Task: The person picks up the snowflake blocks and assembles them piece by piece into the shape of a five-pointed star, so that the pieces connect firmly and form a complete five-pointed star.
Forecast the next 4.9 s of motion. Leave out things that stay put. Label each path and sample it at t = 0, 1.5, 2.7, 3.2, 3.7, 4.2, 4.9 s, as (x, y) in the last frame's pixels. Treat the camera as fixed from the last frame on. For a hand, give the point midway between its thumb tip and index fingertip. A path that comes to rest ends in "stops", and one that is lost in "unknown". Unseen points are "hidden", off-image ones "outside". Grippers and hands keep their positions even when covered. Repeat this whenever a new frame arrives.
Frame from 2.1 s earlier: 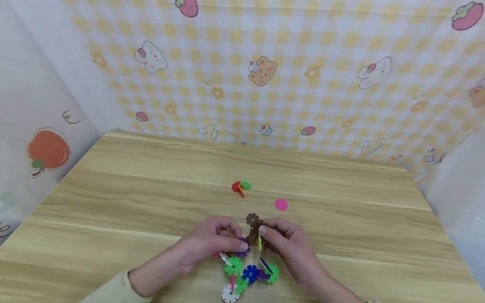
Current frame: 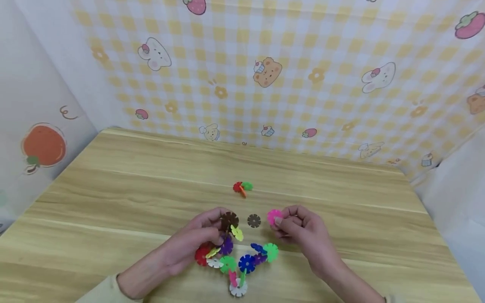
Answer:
multicolored snowflake block star assembly: (237, 254) (252, 244) (249, 245) (249, 247) (249, 252) (242, 259) (230, 252)
pink snowflake block: (275, 218) (268, 232) (260, 231) (260, 234) (260, 235) (252, 244) (235, 232)
left hand: (228, 233) (243, 226) (242, 225) (243, 229) (244, 233) (240, 236) (224, 228)
right hand: (275, 221) (268, 238) (260, 234) (257, 238) (257, 240) (263, 231) (257, 197)

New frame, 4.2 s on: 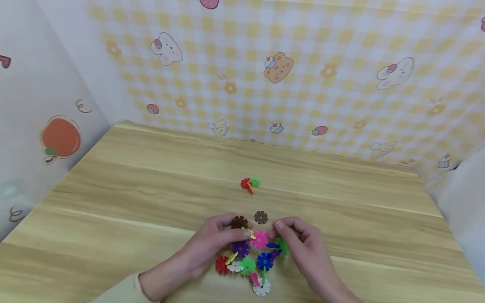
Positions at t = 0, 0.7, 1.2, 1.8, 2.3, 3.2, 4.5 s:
multicolored snowflake block star assembly: (249, 255) (237, 247) (231, 226) (234, 222) (241, 223) (239, 226) (241, 233)
pink snowflake block: (259, 240) (243, 228) (235, 206) (238, 202) (242, 205) (242, 209) (251, 217)
red, orange and green snowflake block cluster: (249, 184) (249, 184) (252, 182) (264, 187) (275, 189) (265, 198) (264, 212)
left hand: (248, 232) (232, 223) (224, 203) (227, 198) (233, 202) (235, 206) (246, 216)
right hand: (271, 228) (265, 194) (253, 187) (266, 182) (278, 187) (263, 199) (264, 214)

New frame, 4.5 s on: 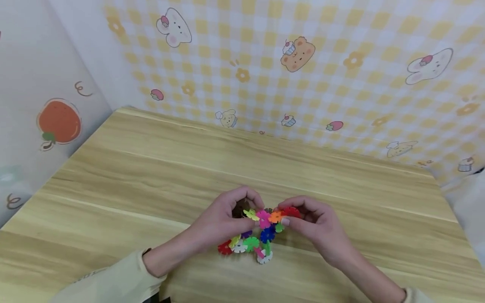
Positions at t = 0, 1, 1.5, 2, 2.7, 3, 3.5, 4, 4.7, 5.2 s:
multicolored snowflake block star assembly: (252, 235) (258, 238) (244, 231) (243, 224) (244, 225) (248, 226) (254, 222) (254, 235) (258, 235) (257, 234)
pink snowflake block: (263, 219) (262, 219) (244, 215) (238, 206) (235, 211) (241, 213) (245, 214) (246, 227) (250, 230) (252, 230)
red, orange and green snowflake block cluster: (282, 216) (280, 210) (259, 201) (249, 191) (245, 193) (252, 194) (255, 194) (249, 205) (253, 210) (253, 213)
brown snowflake block: (271, 217) (271, 217) (271, 217) (272, 215) (274, 219) (284, 207) (281, 215) (275, 223) (271, 227) (273, 228)
left hand: (258, 217) (255, 220) (239, 212) (230, 200) (234, 203) (239, 203) (246, 205) (251, 212) (257, 215) (252, 217)
right hand: (277, 216) (284, 203) (286, 214) (270, 219) (275, 219) (284, 211) (282, 217) (274, 225) (271, 229) (272, 234)

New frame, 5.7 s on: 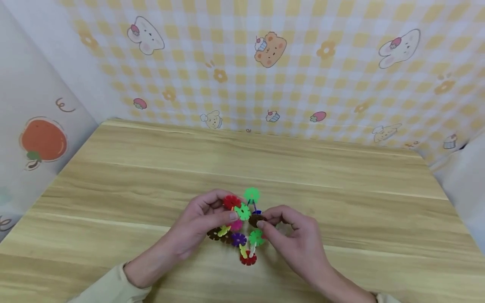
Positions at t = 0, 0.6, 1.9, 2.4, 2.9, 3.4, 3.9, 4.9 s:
multicolored snowflake block star assembly: (242, 230) (243, 233) (247, 243) (251, 248) (253, 249) (250, 245) (247, 240) (248, 237)
pink snowflake block: (236, 225) (238, 227) (237, 236) (240, 240) hidden hidden hidden (235, 232)
red, orange and green snowflake block cluster: (236, 208) (239, 211) (239, 217) (245, 219) (241, 219) (235, 216) (232, 212) (233, 210)
brown snowflake block: (257, 221) (256, 222) (256, 232) (259, 236) (255, 237) (250, 230) (246, 225) (249, 221)
left hand: (235, 211) (238, 214) (238, 223) (245, 224) (244, 227) (241, 227) (238, 221) (239, 219)
right hand: (256, 226) (255, 226) (270, 209) (252, 222) (261, 220) (265, 224) stops

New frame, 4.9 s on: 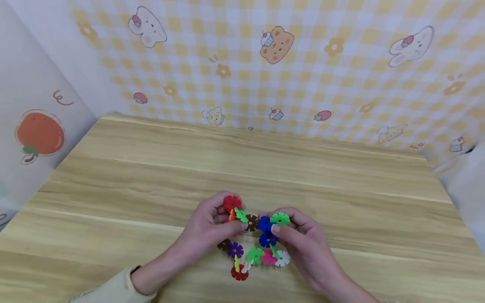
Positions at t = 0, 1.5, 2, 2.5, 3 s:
multicolored snowflake block star assembly: (251, 239) (253, 242) (249, 242) (247, 239) (252, 229)
pink snowflake block: (237, 233) (238, 238) (233, 236) (232, 225) (247, 211)
red, orange and green snowflake block cluster: (236, 210) (239, 211) (236, 210) (238, 204) (262, 197)
brown snowflake block: (252, 222) (257, 224) (254, 223) (253, 219) (267, 217)
left hand: (242, 220) (248, 224) (247, 221) (233, 208) (227, 209)
right hand: (270, 224) (276, 230) (270, 228) (270, 219) (281, 227)

